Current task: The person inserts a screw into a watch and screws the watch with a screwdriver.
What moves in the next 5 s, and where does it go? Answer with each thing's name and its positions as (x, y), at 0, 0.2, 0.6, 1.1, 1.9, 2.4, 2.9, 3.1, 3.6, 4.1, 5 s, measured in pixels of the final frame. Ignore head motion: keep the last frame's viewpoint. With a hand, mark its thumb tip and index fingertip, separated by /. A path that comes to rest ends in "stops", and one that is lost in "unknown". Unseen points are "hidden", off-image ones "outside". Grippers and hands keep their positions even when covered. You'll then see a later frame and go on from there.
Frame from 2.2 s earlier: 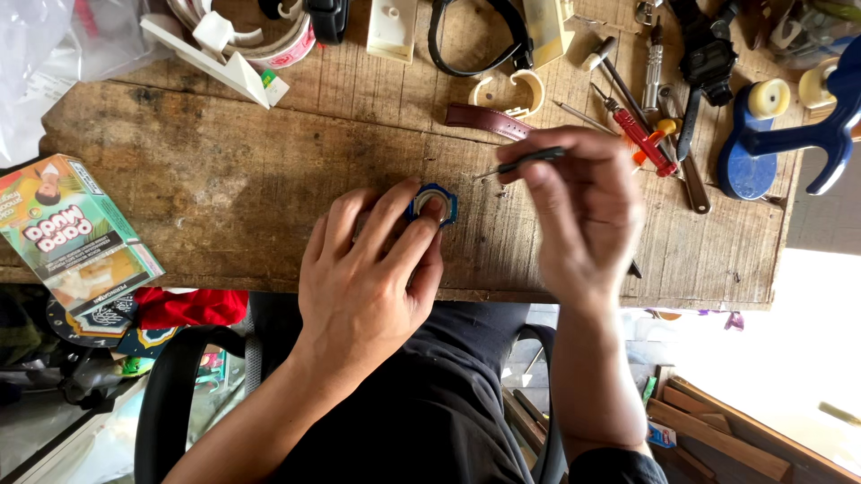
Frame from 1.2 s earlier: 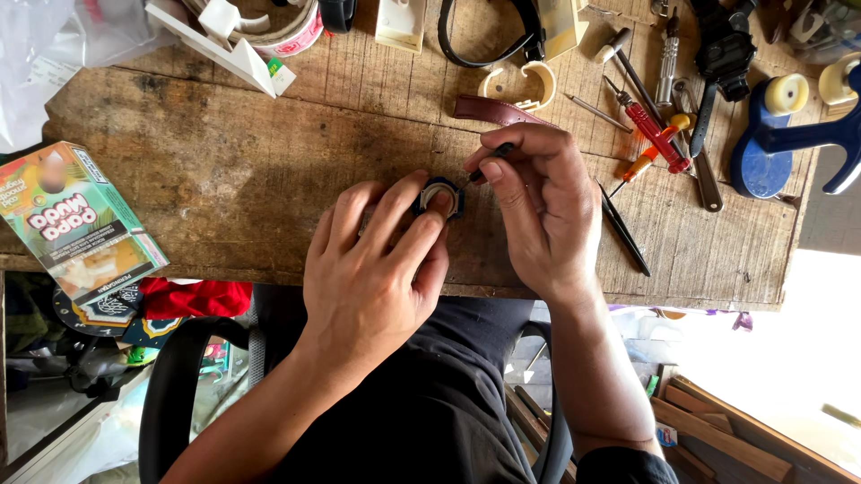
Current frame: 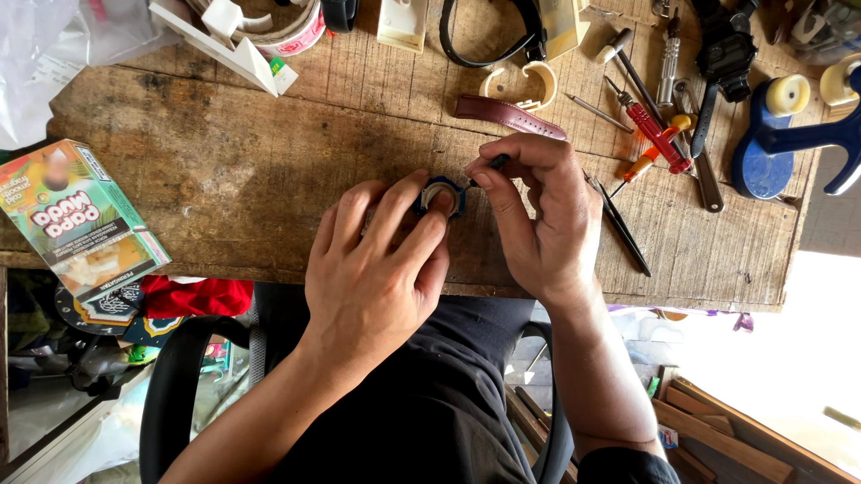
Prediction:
small black screwdriver: (487, 171) (487, 170) (495, 176) (485, 182) (471, 191) hidden hidden hidden hidden (471, 190) (527, 189)
right hand: (488, 170)/(496, 152) (485, 169)/(497, 155) (478, 175)/(512, 162) (456, 199)/(475, 184) (464, 204)/(491, 181) (455, 193)/(497, 207) (468, 188)/(505, 206) (461, 176)/(503, 198) (503, 195)/(495, 207) (468, 192)/(495, 191) (583, 176)/(563, 169)

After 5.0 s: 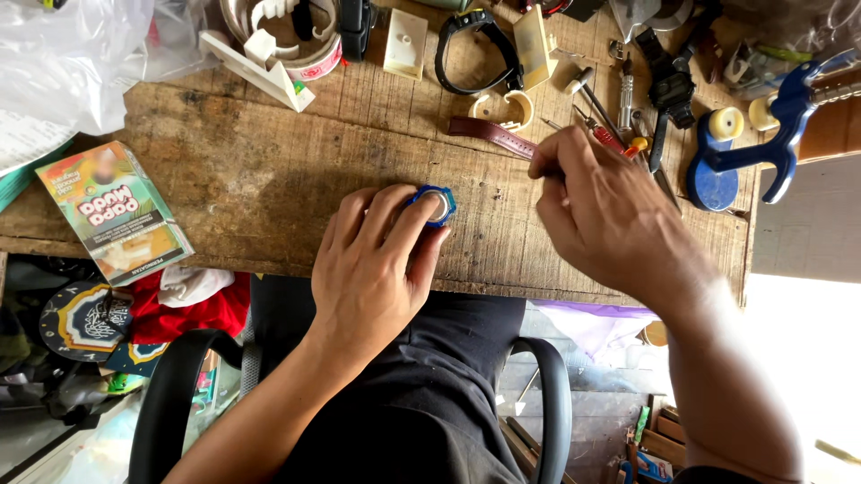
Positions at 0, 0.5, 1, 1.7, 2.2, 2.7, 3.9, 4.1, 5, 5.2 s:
small black screwdriver: (511, 195) (535, 195) (526, 195) (483, 209) (477, 211) (476, 214) (480, 200) (473, 201) (462, 199) (466, 195)
left hand: (443, 222)/(436, 202) (439, 223)/(440, 200) (437, 214)/(443, 200) stops
right hand: (557, 181)/(541, 174) (512, 198)/(504, 186) (509, 204)/(507, 188) (448, 206)/(454, 194) (450, 210)/(450, 195) (451, 205)/(450, 199) (468, 200)/(460, 191) (460, 199)/(457, 193) (450, 200)/(456, 190) (445, 202)/(453, 189)

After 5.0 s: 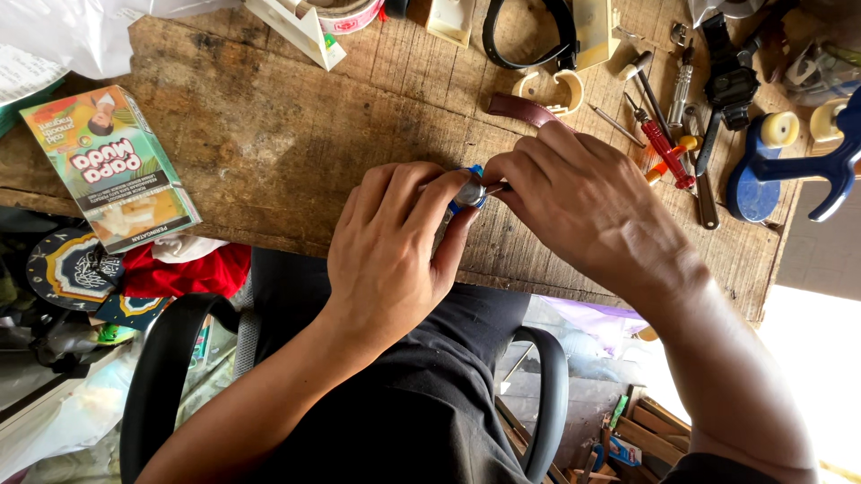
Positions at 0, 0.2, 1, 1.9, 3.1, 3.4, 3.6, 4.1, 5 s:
small black screwdriver: (503, 187) (508, 183) (518, 167) (521, 163) (534, 220) (531, 229) (537, 212) (534, 191) (525, 191)
left hand: (472, 202)/(464, 182) (474, 205)/(470, 184) (473, 204)/(475, 186) (476, 207)/(474, 183) (473, 208)/(468, 208) (478, 212)/(471, 214) (478, 207)/(470, 205) (470, 199)/(467, 167) (466, 200)/(469, 166)
right hand: (489, 187)/(498, 176) (484, 189)/(495, 176) (496, 187)/(497, 174) (501, 180)/(500, 166) (486, 214)/(497, 195) (491, 212)/(495, 202) (502, 199)/(506, 192) (498, 190)/(506, 184) (494, 186)/(502, 189)

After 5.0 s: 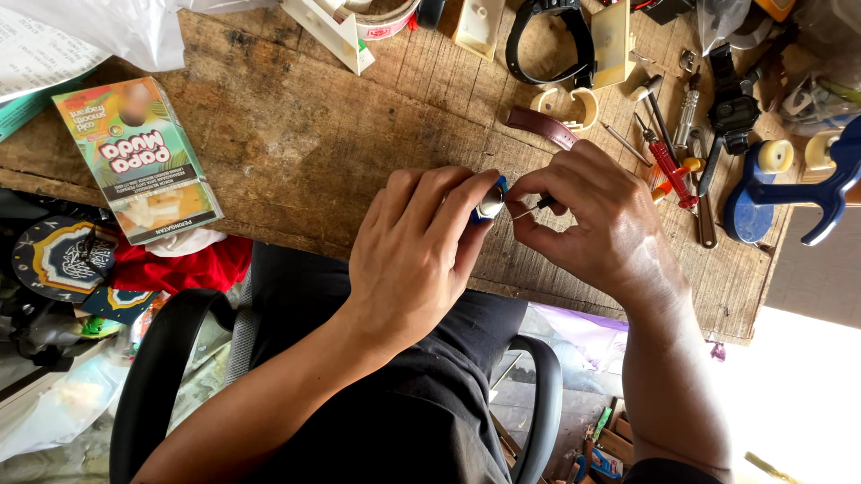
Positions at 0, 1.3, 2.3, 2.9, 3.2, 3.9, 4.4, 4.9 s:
blue watch case with silver back: (487, 199) (491, 201) (494, 195) (512, 196) stops
small black screwdriver: (542, 203) (547, 190) hidden (558, 232) (557, 230) (557, 231) (555, 229) (558, 223)
left hand: (488, 209)/(493, 176) (489, 213)/(498, 180) (504, 219)/(502, 198) (516, 213)/(525, 191) stops
right hand: (511, 197)/(520, 200) (516, 199)/(515, 190) (564, 216)/(578, 203) (544, 230)/(555, 222) (544, 227)/(554, 219) (543, 228)/(555, 221) (539, 228)/(551, 220) (540, 221)/(548, 216)

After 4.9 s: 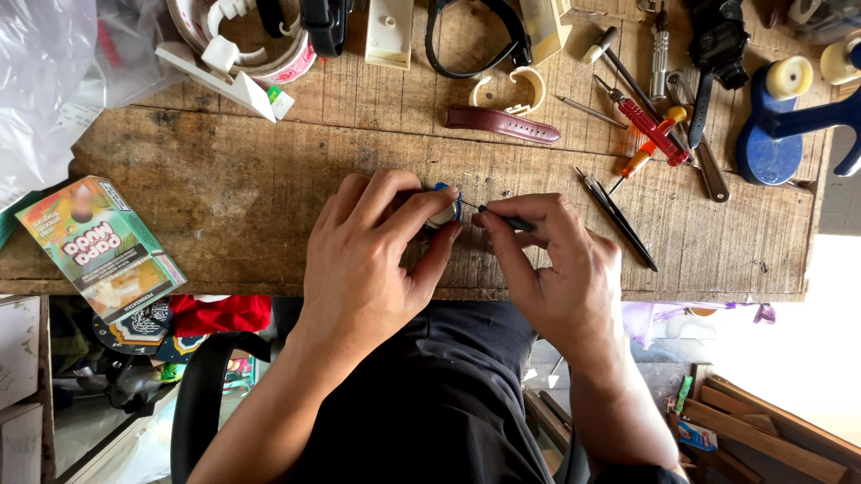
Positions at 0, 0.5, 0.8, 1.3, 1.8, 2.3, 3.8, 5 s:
small black screwdriver: (507, 219) (501, 211) (499, 205) (489, 210) (482, 202) hidden (497, 188) (488, 176)
left hand: (453, 219)/(451, 200) (452, 223)/(447, 203) (454, 221)/(446, 203) (450, 224)/(443, 197) (450, 223)/(441, 202) (448, 225)/(442, 199) (459, 233)/(429, 202) (453, 237)/(417, 202)
right hand: (489, 221)/(495, 214) (482, 217)/(495, 214) (469, 210)/(492, 206) (474, 222)/(467, 200) (468, 219)/(456, 193) (552, 167)/(516, 160) (453, 194)/(452, 188) (450, 195)/(448, 190)

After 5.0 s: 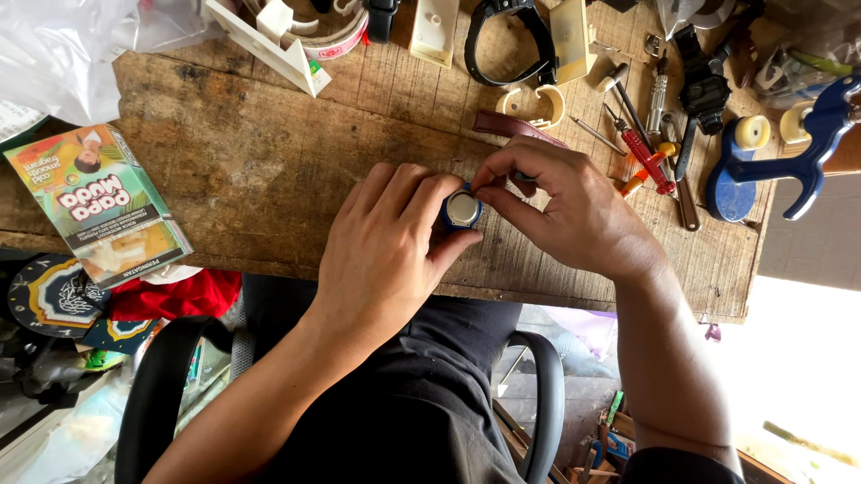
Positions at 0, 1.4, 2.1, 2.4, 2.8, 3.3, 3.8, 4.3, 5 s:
small black screwdriver: (521, 179) (519, 155) (527, 156) (584, 133) (564, 174) (525, 183) (518, 180) (516, 189) (482, 191)
right hand: (480, 193)/(479, 187) (474, 195)/(473, 187) (480, 192)/(471, 183) (592, 143)/(525, 112) (565, 180)/(536, 135) (525, 179)/(535, 142) (519, 176)/(524, 145) (488, 199)/(513, 184) (513, 190)/(507, 195)

